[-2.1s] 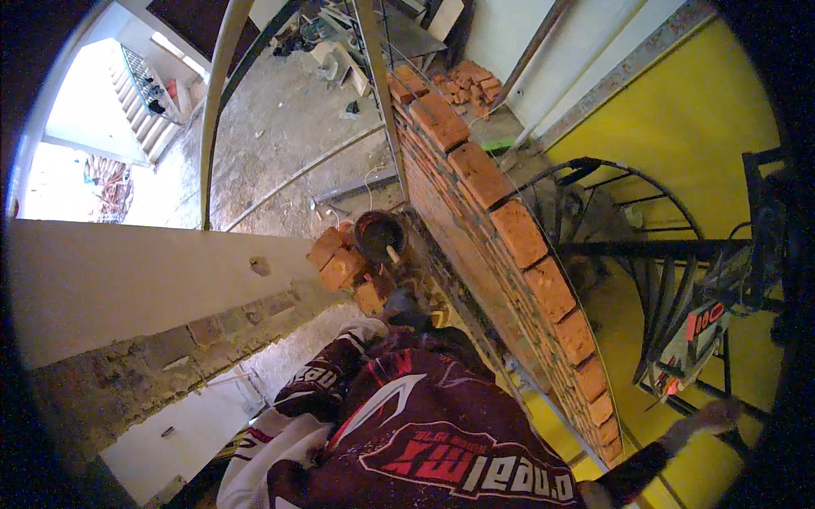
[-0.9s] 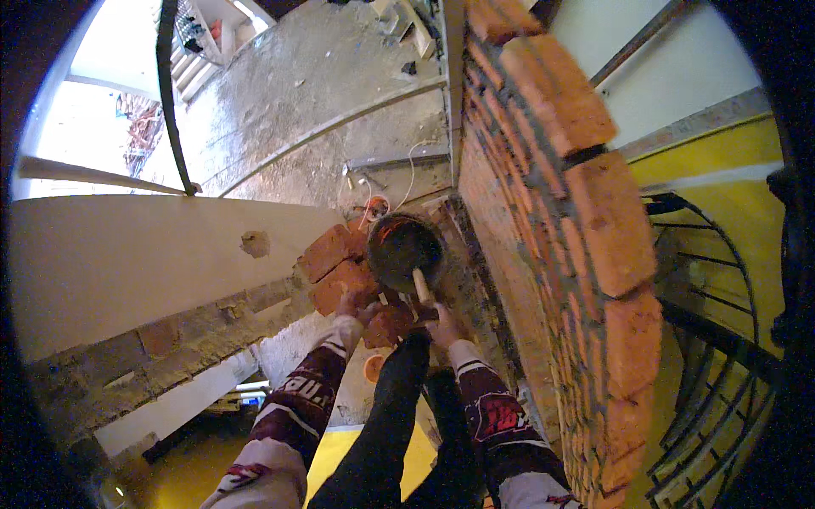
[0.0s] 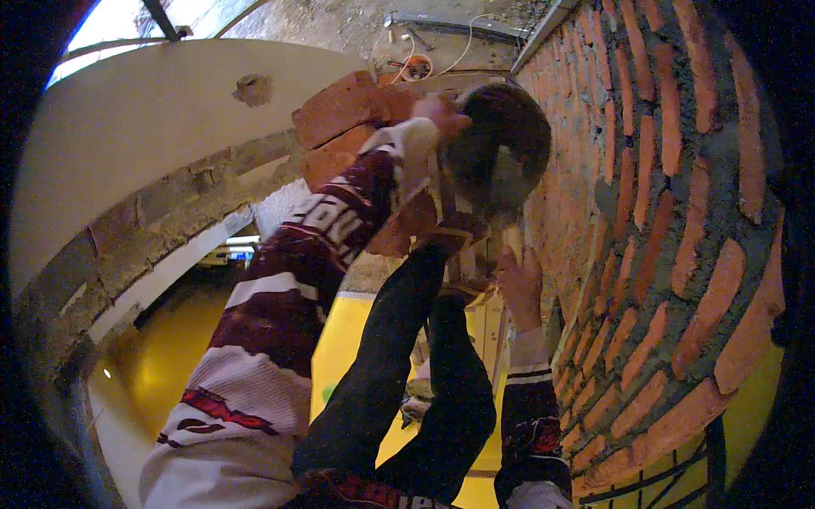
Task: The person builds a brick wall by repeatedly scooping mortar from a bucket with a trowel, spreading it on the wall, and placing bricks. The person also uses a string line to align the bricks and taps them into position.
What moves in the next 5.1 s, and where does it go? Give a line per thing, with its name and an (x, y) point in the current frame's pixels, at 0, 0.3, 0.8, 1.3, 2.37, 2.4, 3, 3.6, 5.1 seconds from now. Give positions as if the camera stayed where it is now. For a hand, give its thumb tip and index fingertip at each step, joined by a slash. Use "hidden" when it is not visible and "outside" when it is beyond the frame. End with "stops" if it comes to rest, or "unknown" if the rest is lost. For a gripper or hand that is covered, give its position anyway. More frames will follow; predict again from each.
small plastic mortar bucket: (497, 146) (505, 153) (490, 332) outside hidden hidden hidden outside outside
wooden-handled trowel: (508, 204) (530, 256) (533, 414) outside hidden hidden hidden hidden hidden
left hand: (461, 125)/(449, 113) (505, 175)/(488, 155) (505, 365)/(478, 360) (317, 467)/(290, 459) unknown
right hand: (503, 249)/(507, 245) (529, 293)/(539, 282) (561, 404)/(575, 381) (451, 452)/(470, 416) outside outside outside outside outside

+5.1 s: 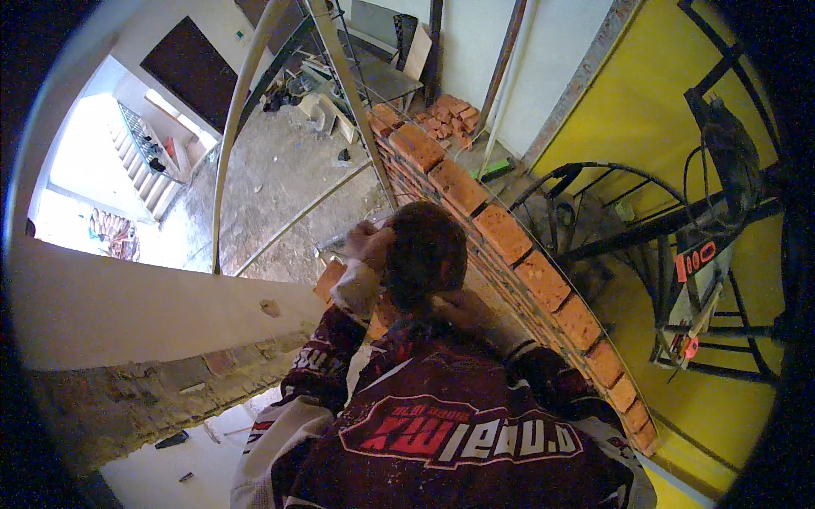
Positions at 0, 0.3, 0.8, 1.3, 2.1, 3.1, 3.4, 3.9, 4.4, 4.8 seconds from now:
small plastic mortar bucket: (423, 252) (426, 251) (430, 257) (444, 255) (430, 272) (373, 295) (352, 342) (357, 339) (370, 259) (396, 222)
wooden-handled trowel: (418, 295) (446, 274) (420, 293) (456, 284) (436, 301) (418, 198) (397, 133) (386, 122) (406, 263) (420, 228)
left hand: (388, 234)/(378, 238) (386, 239)/(375, 244) (398, 239)/(386, 243) (413, 243)/(402, 251) (384, 267)/(377, 272) (350, 316)/(346, 320) (329, 357)/(324, 365) (338, 358)/(330, 362) (344, 273)/(335, 281) (354, 220)/(341, 224)
right hand: (434, 304)/(429, 298) (467, 296)/(463, 273) (436, 307)/(436, 308) (470, 294)/(475, 288) (462, 320)/(464, 330) (435, 213)/(437, 220) (407, 144)/(414, 158) (397, 139)/(401, 131) (422, 269)/(421, 256) (431, 231)/(437, 225)

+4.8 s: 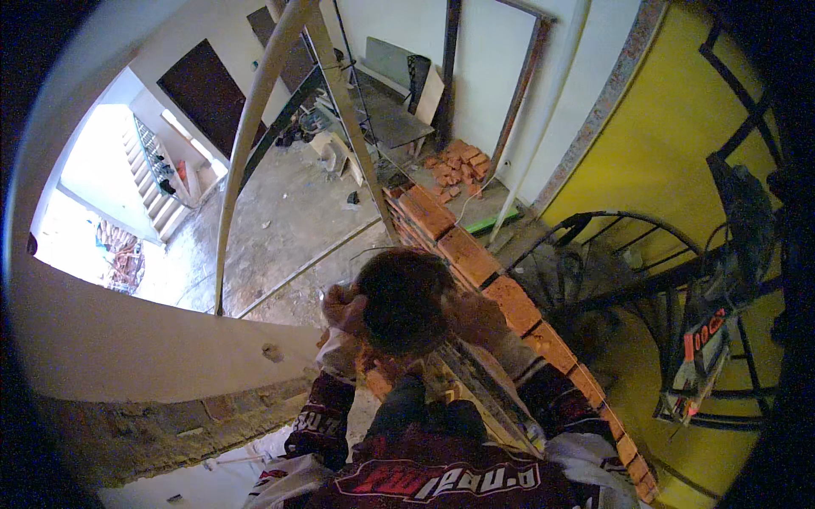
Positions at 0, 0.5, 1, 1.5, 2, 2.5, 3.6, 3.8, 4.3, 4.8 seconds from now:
small plastic mortar bucket: (405, 300) (438, 299) (450, 318) (448, 324) (455, 323) (451, 318) (432, 316) (420, 318) (375, 329) (360, 394)
wooden-handled trowel: (429, 305) (436, 343) (484, 323) (450, 357) (450, 357) (465, 346) (429, 340) (430, 339) (426, 245) (415, 197)
left hand: (362, 297)/(349, 300) (400, 279)/(387, 281) (422, 299)/(408, 298) (409, 301)/(396, 300) (430, 293)/(419, 288) (410, 292)/(397, 290) (389, 309)/(380, 313) (385, 319)/(375, 322) (358, 350)/(355, 348) (338, 400)/(327, 408)
right hand: (440, 310)/(446, 302) (446, 348)/(443, 330) (501, 337)/(505, 324) (461, 374)/(461, 365) (458, 367)/(457, 374) (481, 366)/(481, 344) (457, 365)/(459, 378) (455, 353)/(455, 366) (446, 267)/(448, 279) (427, 215)/(432, 203)

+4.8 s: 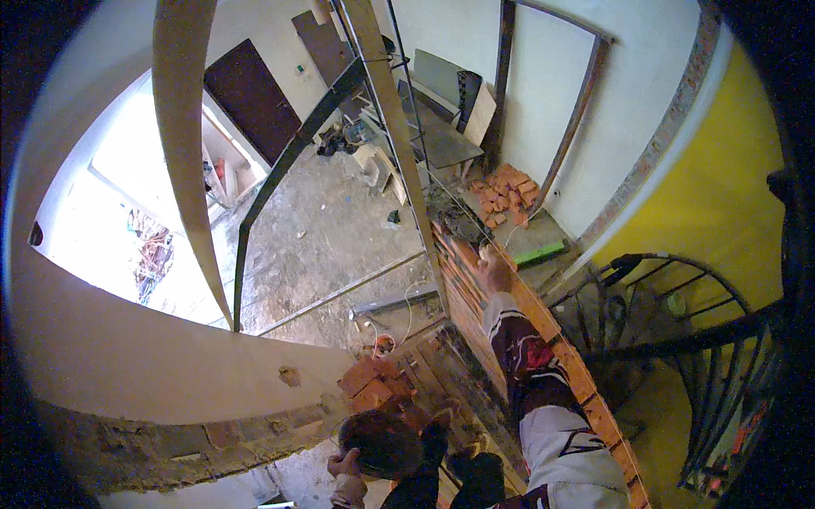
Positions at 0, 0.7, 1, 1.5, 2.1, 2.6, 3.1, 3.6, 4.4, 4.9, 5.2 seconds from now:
small plastic mortar bucket: (379, 444) (426, 364) (460, 359) (504, 360) (491, 406) (514, 410) (495, 415) (510, 431) (501, 416) (473, 420) (472, 382)
wooden-handled trowel: (469, 234) (456, 385) (477, 380) (486, 382) (453, 424) (539, 397) (471, 436) (503, 423) (527, 413) (449, 437) (456, 422)
left hand: (354, 448)/(340, 454) (383, 370)/(376, 360) (405, 347)/(391, 349) (455, 331)/(441, 331) (427, 374)/(414, 359) (480, 375)/(467, 372) (438, 388)/(433, 381) (475, 405)/(464, 400) (464, 395)/(450, 392) (410, 401)/(401, 393) (417, 386)/(413, 370)
right hand: (481, 257)/(488, 243) (476, 427)/(474, 411) (492, 401)/(495, 386) (509, 400)/(518, 387) (474, 440)/(468, 436) (549, 420)/(557, 398) (485, 455)/(488, 436) (512, 443)/(513, 432) (535, 441)/(547, 422) (465, 452)/(459, 449) (491, 454)/(477, 449)

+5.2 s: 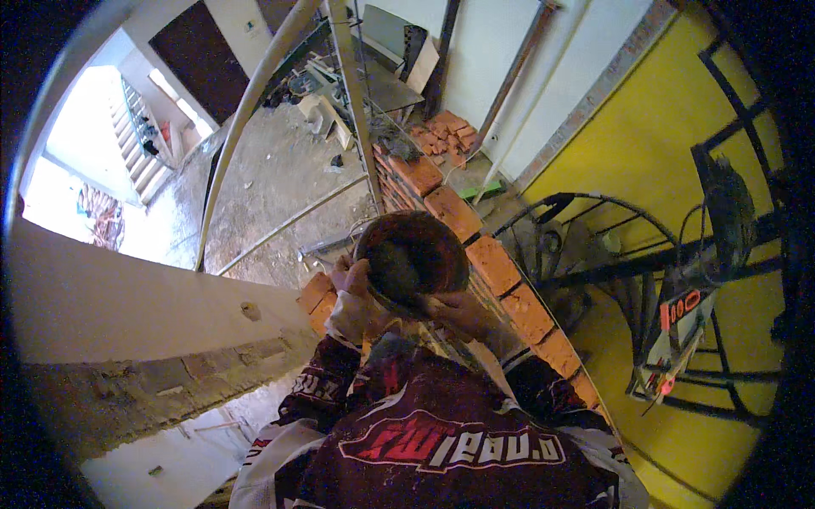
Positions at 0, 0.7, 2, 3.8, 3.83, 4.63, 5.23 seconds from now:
small plastic mortar bucket: (411, 263) (340, 344) (429, 218) (415, 224) (414, 225) (409, 256) (421, 246)
wooden-handled trowel: (400, 280) (428, 164) (442, 229) (422, 249) (419, 247) (389, 287) (453, 258)
left hand: (367, 268)/(362, 256) (328, 359)/(316, 357) (382, 197)/(368, 202) (367, 216)/(362, 189) (366, 217)/(362, 189) (363, 237)/(349, 231) (390, 234)/(377, 233)
right hand: (432, 305)/(421, 307) (439, 190)/(446, 191) (439, 260)/(455, 249) (437, 283)/(439, 266) (435, 280)/(439, 262) (411, 289)/(403, 290) (461, 276)/(466, 263)

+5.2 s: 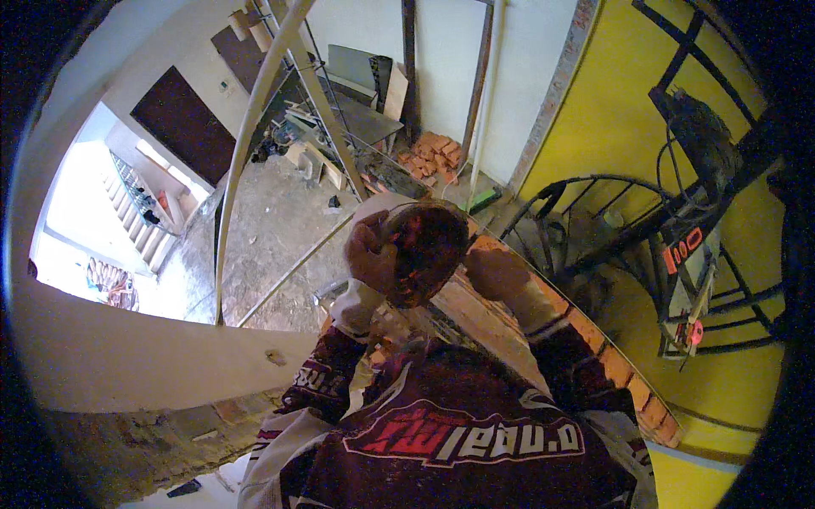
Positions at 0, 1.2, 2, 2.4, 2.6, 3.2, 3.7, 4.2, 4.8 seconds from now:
small plastic mortar bucket: (418, 249) (356, 339) (379, 291) (415, 241) (421, 238) (350, 325) (363, 410) (396, 457) (358, 412)
wooden-handled trowel: (452, 257) (435, 217) (429, 294) (443, 263) (442, 253) (438, 222) (493, 280) (510, 285) (460, 304)
left hand: (387, 245)/(375, 246) (343, 353)/(338, 352) (356, 305)/(347, 296) (379, 248)/(366, 259) (397, 253)/(386, 254) (333, 347)/(339, 343) (382, 421)/(372, 423) (417, 464)/(407, 472) (373, 396)/(380, 395)
right hand: (463, 272)/(465, 259) (455, 236)/(455, 245) (449, 310)/(443, 287) (462, 270)/(472, 271) (442, 289)/(447, 285) (453, 257)/(455, 244) (504, 305)/(505, 290) (529, 299)/(523, 285) (479, 324)/(478, 306)

